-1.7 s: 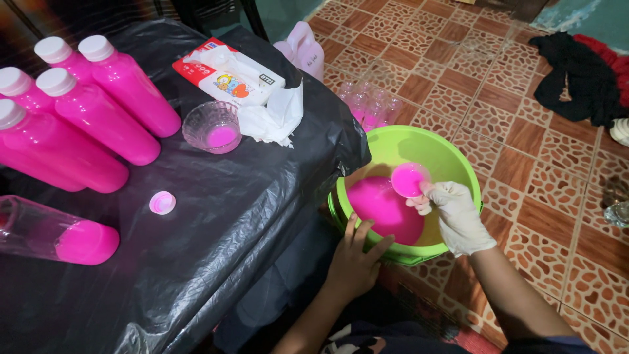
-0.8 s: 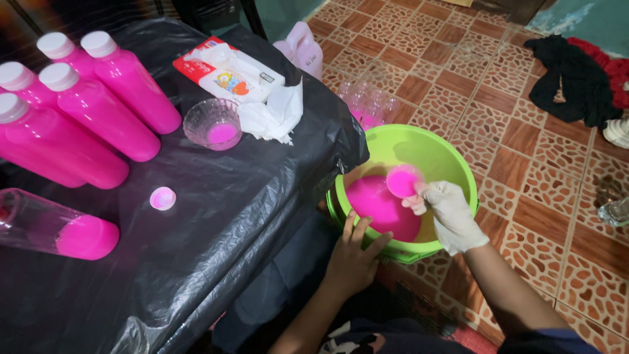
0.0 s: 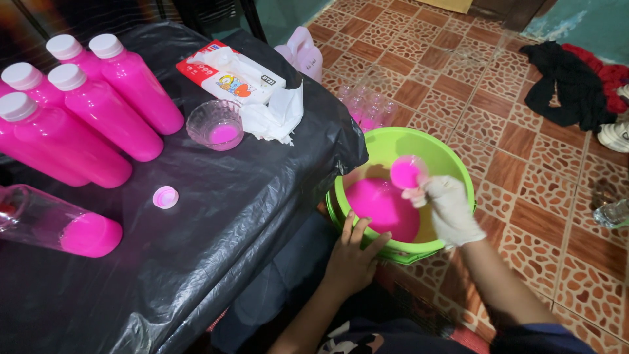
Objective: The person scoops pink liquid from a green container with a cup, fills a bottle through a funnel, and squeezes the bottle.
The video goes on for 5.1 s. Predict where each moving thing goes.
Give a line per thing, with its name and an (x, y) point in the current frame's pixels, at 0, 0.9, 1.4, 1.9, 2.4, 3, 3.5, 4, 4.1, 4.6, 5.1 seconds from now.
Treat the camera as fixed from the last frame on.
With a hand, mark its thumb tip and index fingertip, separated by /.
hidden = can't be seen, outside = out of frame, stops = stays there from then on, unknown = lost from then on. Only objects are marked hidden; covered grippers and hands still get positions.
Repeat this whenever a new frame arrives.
small clear plastic cup: (408, 172) (428, 159) (426, 158) (409, 167) stops
left hand: (372, 254)/(388, 236) (157, 338)/(158, 315) (88, 247)/outside (77, 230)/(33, 199) (76, 230)/(35, 201) (80, 231)/(34, 201) (79, 229)/(37, 202) (79, 229)/(40, 203) stops
right hand: (419, 180)/(413, 189) (445, 161)/(439, 174) (438, 164)/(433, 173) (427, 174)/(420, 172) (424, 174)/(419, 180) (424, 174)/(417, 178) (423, 175)/(419, 185) (423, 175)/(415, 177) (424, 175)/(414, 174) (423, 175)/(418, 185) (422, 175)/(415, 179)

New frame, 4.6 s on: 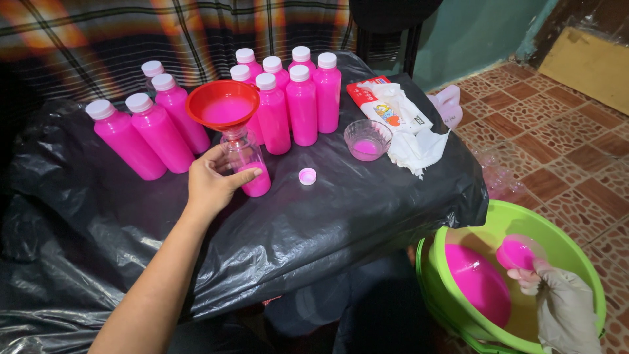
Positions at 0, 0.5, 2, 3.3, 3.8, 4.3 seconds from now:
left hand: (260, 172)/(246, 144) (260, 171)/(247, 145) (259, 173)/(245, 143) (259, 173)/(244, 144) (251, 171)/(237, 154) (252, 173)/(234, 164)

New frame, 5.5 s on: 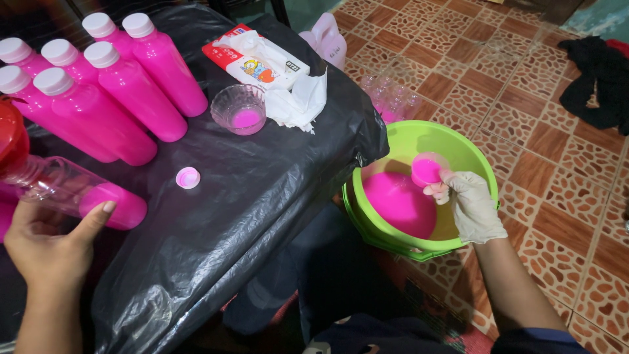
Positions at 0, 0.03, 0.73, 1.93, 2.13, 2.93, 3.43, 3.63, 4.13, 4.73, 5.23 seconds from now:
red plastic funnel: (8, 138) (8, 138) (8, 138) hidden hidden outside outside outside outside outside outside
left hand: (110, 203)/(67, 176) (110, 203)/(67, 175) (110, 203)/(64, 176) (124, 214)/(67, 184) (119, 211)/(73, 182) (114, 205)/(73, 182) (118, 206)/(74, 178) (118, 207)/(73, 176) (119, 208)/(73, 175) (118, 207)/(72, 175) (96, 191)/(69, 169)

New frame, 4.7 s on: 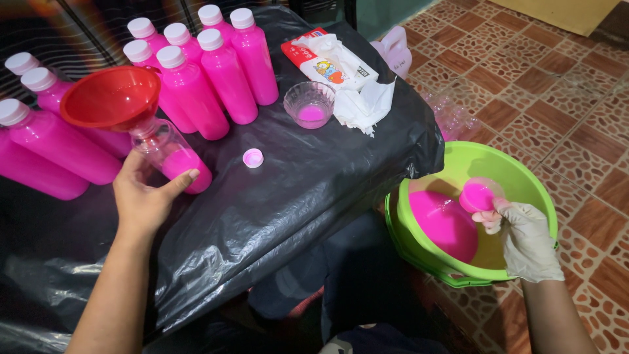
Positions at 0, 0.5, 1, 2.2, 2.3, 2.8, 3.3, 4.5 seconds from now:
left hand: (194, 171)/(166, 137) (182, 153)/(165, 131) (179, 155)/(160, 130) (190, 163)/(158, 128) (189, 167)/(160, 128) (185, 173)/(162, 130) (188, 168)/(165, 137) (192, 167)/(157, 139)

